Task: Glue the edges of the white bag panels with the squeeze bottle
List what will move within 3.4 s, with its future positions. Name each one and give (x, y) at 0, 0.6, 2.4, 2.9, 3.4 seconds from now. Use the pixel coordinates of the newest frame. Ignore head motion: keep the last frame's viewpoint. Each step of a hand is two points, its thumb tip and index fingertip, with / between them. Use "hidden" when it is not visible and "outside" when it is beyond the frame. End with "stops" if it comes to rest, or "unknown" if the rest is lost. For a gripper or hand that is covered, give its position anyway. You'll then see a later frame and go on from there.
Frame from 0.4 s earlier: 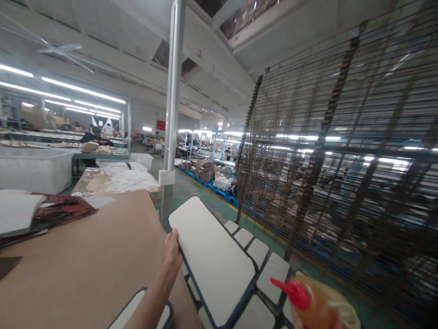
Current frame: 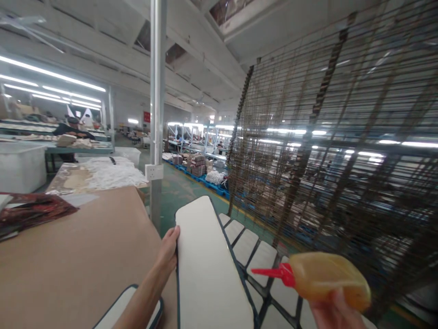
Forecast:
squeeze bottle of amber glue with red nozzle: (323, 279) (299, 263) hidden hidden (330, 314)
white bag panel with dark trim: (209, 270) (205, 290) hidden hidden hidden
white bag panel with dark trim: (127, 312) (127, 312) hidden (228, 278) (216, 285)
left hand: (184, 224)/(182, 230) (200, 225)/(197, 230) unknown
right hand: (334, 282)/(338, 265) (307, 271)/(305, 237) unknown

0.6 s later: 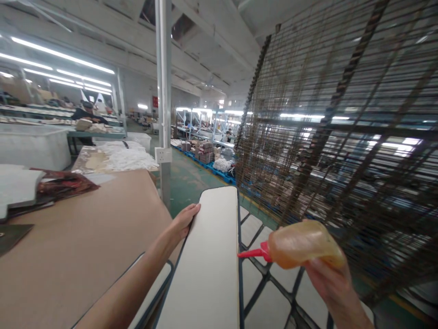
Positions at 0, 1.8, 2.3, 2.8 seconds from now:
squeeze bottle of amber glue with red nozzle: (299, 245) hidden hidden (325, 292)
white bag panel with dark trim: (142, 295) hidden (237, 251) (224, 254)

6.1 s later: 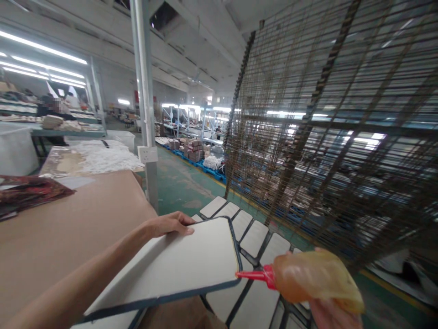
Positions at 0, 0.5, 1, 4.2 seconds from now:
squeeze bottle of amber glue with red nozzle: hidden (302, 265) (290, 256) (277, 267)
white bag panel with dark trim: (174, 268) (183, 264) (190, 263) (194, 259)
left hand: (194, 234)/(201, 236) (195, 232)/(200, 237) (197, 233)/(203, 240) (203, 215)/(200, 224)

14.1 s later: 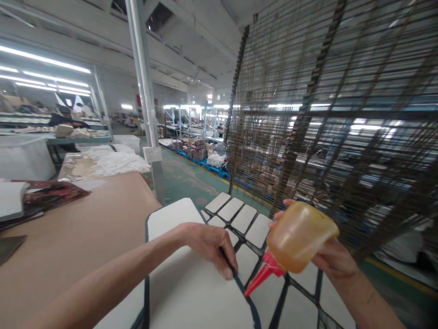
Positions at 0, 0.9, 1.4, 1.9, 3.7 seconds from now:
squeeze bottle of amber glue with red nozzle: (298, 238) (298, 240) (295, 232) (284, 226) hidden
white bag panel with dark trim: (192, 279) (187, 282) (175, 270) (163, 267) (156, 264)
left hand: (236, 283)/(237, 283) (231, 278)/(233, 278) (216, 249)/(215, 253) (205, 235)/(197, 240) (189, 221)/(182, 228)
right hand: (317, 243)/(291, 203) (319, 247)/(291, 206) (305, 237)/(289, 210) (289, 229)/(281, 206) unknown

